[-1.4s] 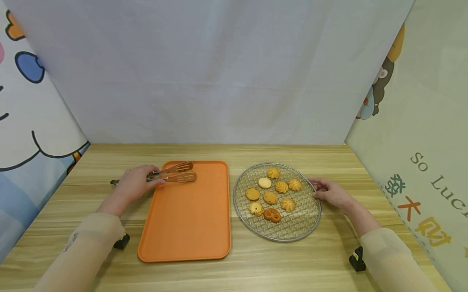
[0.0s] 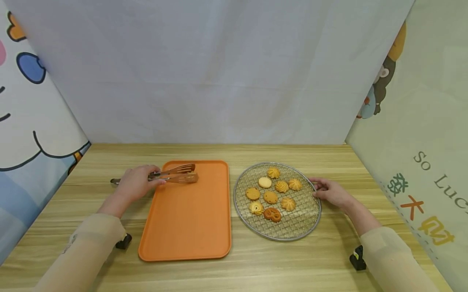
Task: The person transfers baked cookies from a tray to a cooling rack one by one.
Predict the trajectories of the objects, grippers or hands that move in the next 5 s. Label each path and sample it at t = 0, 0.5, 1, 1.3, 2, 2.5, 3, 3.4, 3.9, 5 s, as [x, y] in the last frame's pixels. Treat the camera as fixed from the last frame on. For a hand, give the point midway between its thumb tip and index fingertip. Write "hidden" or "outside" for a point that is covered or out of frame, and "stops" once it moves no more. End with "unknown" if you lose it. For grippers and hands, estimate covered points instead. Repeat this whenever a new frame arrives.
metal tongs: [159, 175] [159, 174] [163, 170] [166, 166] [184, 161] [213, 168] [245, 187] [263, 195] [266, 202] [269, 206]
golden flower-shaped cookie: [189, 174] [191, 172] [197, 166] [201, 161] [224, 156] [253, 166] [285, 192] [301, 203] [302, 214] [300, 221]
left hand: [165, 175] [166, 174] [170, 170] [173, 167] [191, 163] [215, 169] [243, 185] [261, 193] [266, 201] [268, 204]

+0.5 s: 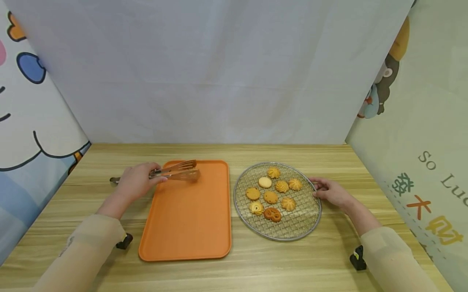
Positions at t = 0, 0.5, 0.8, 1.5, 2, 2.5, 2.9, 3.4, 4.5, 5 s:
metal tongs: [159, 174] [163, 170] [166, 166] [184, 161] [213, 168] [245, 187] [263, 195] [267, 202] [269, 206] [267, 201]
golden flower-shaped cookie: [192, 172] [197, 166] [201, 161] [224, 156] [253, 166] [285, 192] [301, 203] [302, 214] [301, 221] [299, 223]
left hand: [166, 174] [170, 170] [173, 167] [191, 163] [216, 169] [243, 185] [261, 193] [266, 201] [268, 204] [266, 199]

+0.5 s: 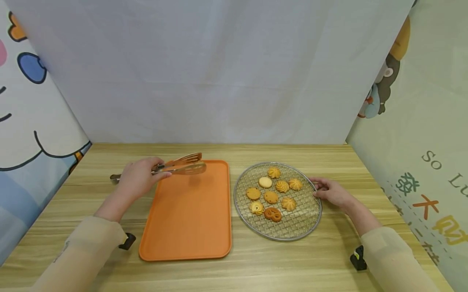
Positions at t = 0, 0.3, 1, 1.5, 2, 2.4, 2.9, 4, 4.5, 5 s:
metal tongs: [163, 170] [166, 166] [184, 161] [213, 167] [245, 187] [264, 195] [267, 202] [269, 206] [267, 201] [258, 192]
golden flower-shaped cookie: [197, 165] [201, 161] [224, 155] [254, 166] [285, 191] [302, 203] [303, 214] [301, 221] stops
left hand: [170, 170] [174, 167] [191, 163] [216, 169] [244, 185] [262, 193] [266, 201] [268, 204] [266, 199] [259, 190]

